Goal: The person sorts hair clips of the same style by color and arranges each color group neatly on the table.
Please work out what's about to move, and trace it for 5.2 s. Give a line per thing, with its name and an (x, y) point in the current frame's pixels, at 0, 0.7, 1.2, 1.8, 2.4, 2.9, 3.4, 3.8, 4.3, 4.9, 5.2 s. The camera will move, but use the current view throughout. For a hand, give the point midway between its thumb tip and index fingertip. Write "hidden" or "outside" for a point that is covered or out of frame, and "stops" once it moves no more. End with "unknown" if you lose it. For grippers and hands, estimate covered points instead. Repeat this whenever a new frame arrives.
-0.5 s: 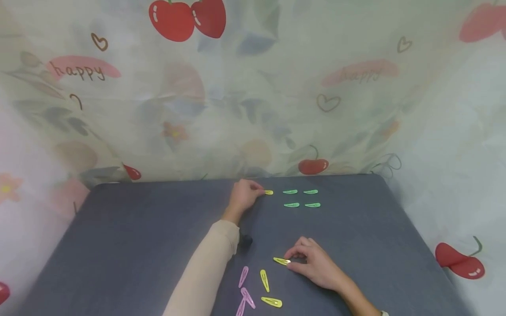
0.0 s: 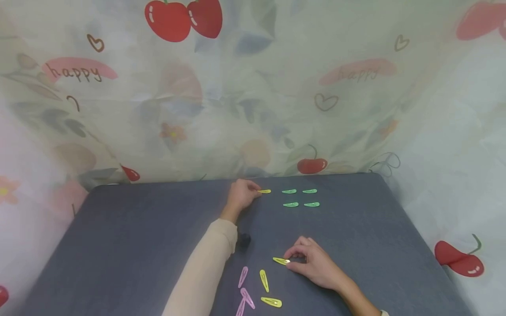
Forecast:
yellow snap hair clip: (281, 261) (281, 261) (281, 261) (280, 262) (284, 257) (279, 233) (270, 210) (265, 208) stops
right hand: (285, 258) (285, 259) (285, 259) (285, 259) (287, 253) (282, 225) (273, 207) (268, 205) (267, 204) (265, 205) (261, 213)

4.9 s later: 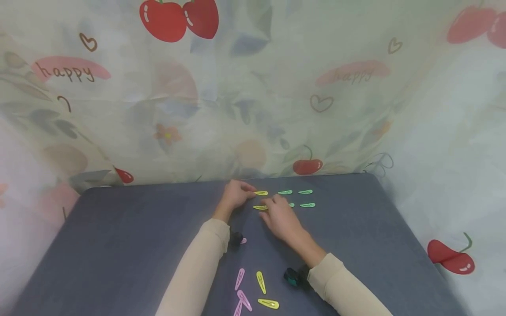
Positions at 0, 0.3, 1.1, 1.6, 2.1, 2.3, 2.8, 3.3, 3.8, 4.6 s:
yellow snap hair clip: (261, 282) (261, 282) (261, 282) (261, 282) (261, 282) (261, 282) (262, 282) (262, 282) (263, 277) (269, 219)
right hand: (261, 206) (257, 214) (261, 253) (259, 266) (259, 270) (259, 270) (259, 273) (264, 270) (266, 264) (270, 217)

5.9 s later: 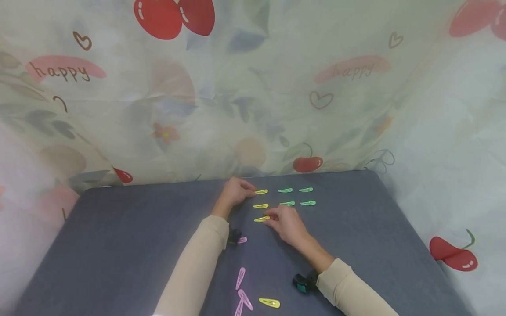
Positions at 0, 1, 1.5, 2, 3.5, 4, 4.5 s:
yellow snap hair clip: (270, 303) (270, 303) (270, 303) (270, 303) (271, 242) (265, 233) (264, 232)
right hand: (264, 217) (257, 242) (260, 271) (267, 293) (273, 240) (267, 230) (267, 228)

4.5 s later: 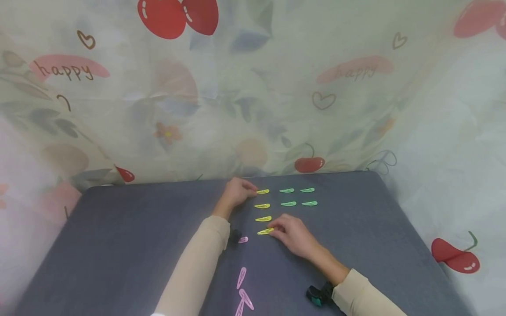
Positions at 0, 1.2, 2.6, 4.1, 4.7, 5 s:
pink snap hair clip: (244, 240) (244, 240) (239, 241) (214, 204) (194, 195) (190, 199)
left hand: (257, 191) (249, 191) (234, 238) (211, 202) (194, 191) (190, 196)
right hand: (268, 228) (258, 244) (241, 290) stops

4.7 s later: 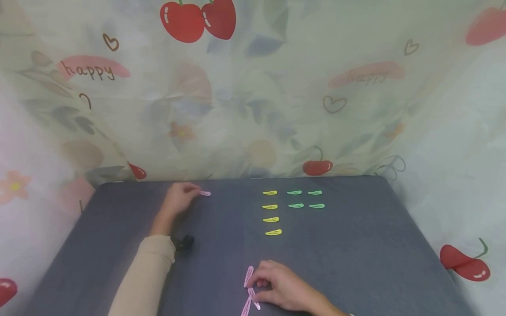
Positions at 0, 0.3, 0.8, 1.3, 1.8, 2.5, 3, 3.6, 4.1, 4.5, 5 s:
pink snap hair clip: (254, 298) (253, 299) (254, 298) (256, 299) (262, 295) (257, 250) (244, 221) (230, 201) (220, 195) stops
right hand: (250, 289) (250, 289) (250, 288) (255, 287) (259, 284) (256, 245) (246, 220) (231, 200) (223, 193) stops

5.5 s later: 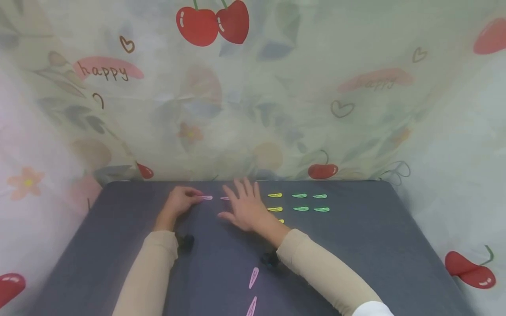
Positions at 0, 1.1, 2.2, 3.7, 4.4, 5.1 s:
pink snap hair clip: (254, 277) (254, 277) (251, 275) (228, 211) (205, 210) (203, 213)
right hand: (223, 198) (247, 259) (256, 269) (234, 209) (209, 207) (208, 209)

